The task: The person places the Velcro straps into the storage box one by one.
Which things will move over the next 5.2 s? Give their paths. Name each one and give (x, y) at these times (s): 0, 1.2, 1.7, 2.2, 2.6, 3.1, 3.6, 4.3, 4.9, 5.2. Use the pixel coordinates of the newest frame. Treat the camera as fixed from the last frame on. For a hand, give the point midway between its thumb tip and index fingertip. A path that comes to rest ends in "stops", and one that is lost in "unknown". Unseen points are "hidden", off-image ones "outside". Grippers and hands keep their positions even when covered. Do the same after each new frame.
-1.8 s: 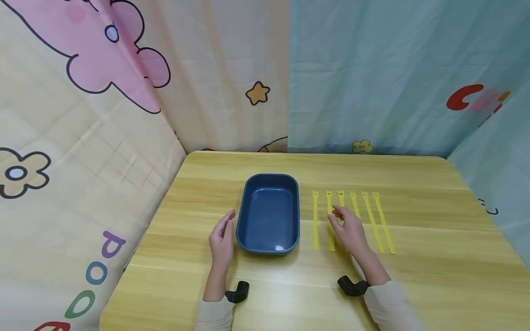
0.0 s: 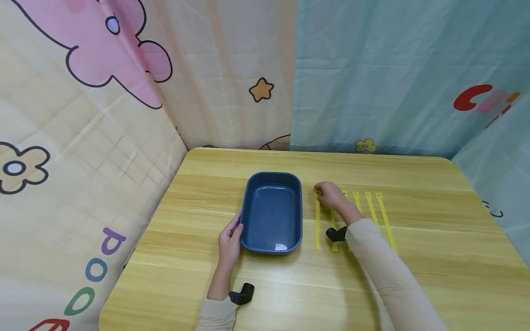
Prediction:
yellow Velcro strap: (318, 220) (313, 218) (315, 212) (314, 204) (315, 194) (312, 188) (297, 192) (265, 217) (259, 216) (259, 215)
right hand: (315, 193) (317, 193) (316, 184) (314, 177) (314, 174) (317, 167) (306, 169) (269, 194) (264, 189) (261, 188)

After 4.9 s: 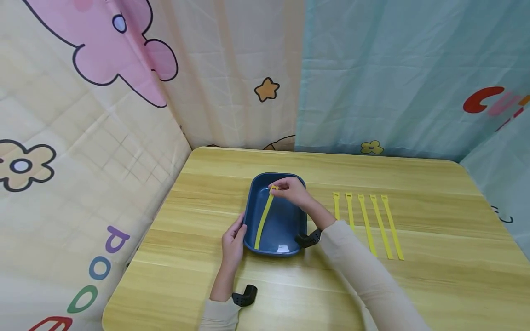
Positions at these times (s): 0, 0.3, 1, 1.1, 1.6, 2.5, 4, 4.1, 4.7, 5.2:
right hand: (268, 190) (265, 188) (265, 190) (264, 190) (263, 187) (263, 189) (266, 183) (269, 182) (292, 180) (307, 179)

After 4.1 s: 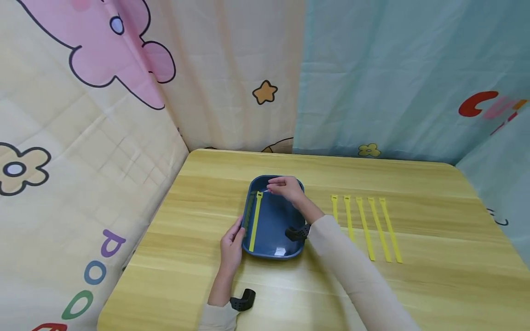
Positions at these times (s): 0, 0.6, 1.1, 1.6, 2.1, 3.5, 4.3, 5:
yellow Velcro strap: (335, 214) (335, 214) (335, 214) (335, 214) (335, 214) (336, 226) (336, 221) (337, 216)
right hand: (267, 185) (290, 183) (305, 182) (326, 186) (337, 191) (333, 200) (333, 190) (335, 184)

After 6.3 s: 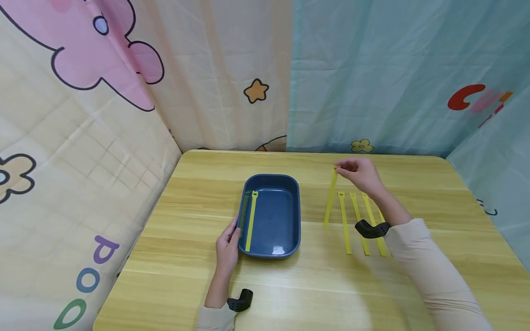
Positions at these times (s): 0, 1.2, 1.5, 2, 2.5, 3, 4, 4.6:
yellow Velcro strap: (330, 196) (320, 195) (312, 200) (291, 208) (272, 220) (261, 222) stops
right hand: (334, 168) (327, 163) (319, 166) (295, 176) (273, 189) (264, 194) stops

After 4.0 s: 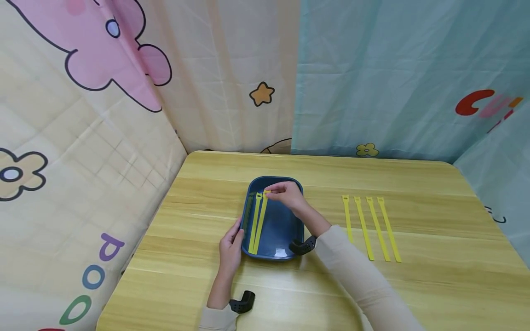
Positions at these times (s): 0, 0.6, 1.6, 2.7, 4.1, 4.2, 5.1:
right hand: (264, 193) (266, 194) (267, 192) (270, 192) (297, 174) (300, 174) (333, 177)

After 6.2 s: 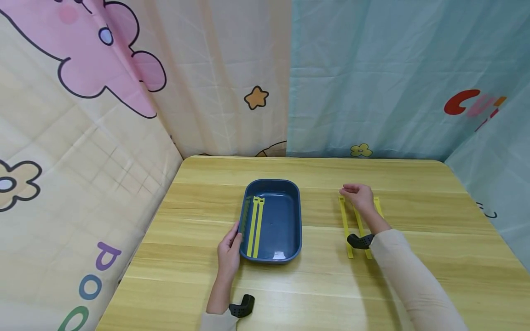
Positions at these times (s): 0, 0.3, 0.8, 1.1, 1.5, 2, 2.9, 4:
yellow Velcro strap: (345, 226) (345, 226) (345, 226) (345, 226) (346, 224) (347, 225) (345, 218) (346, 215)
right hand: (342, 189) (343, 192) (340, 197) (340, 198) (340, 200) (340, 197) (343, 187) (347, 183)

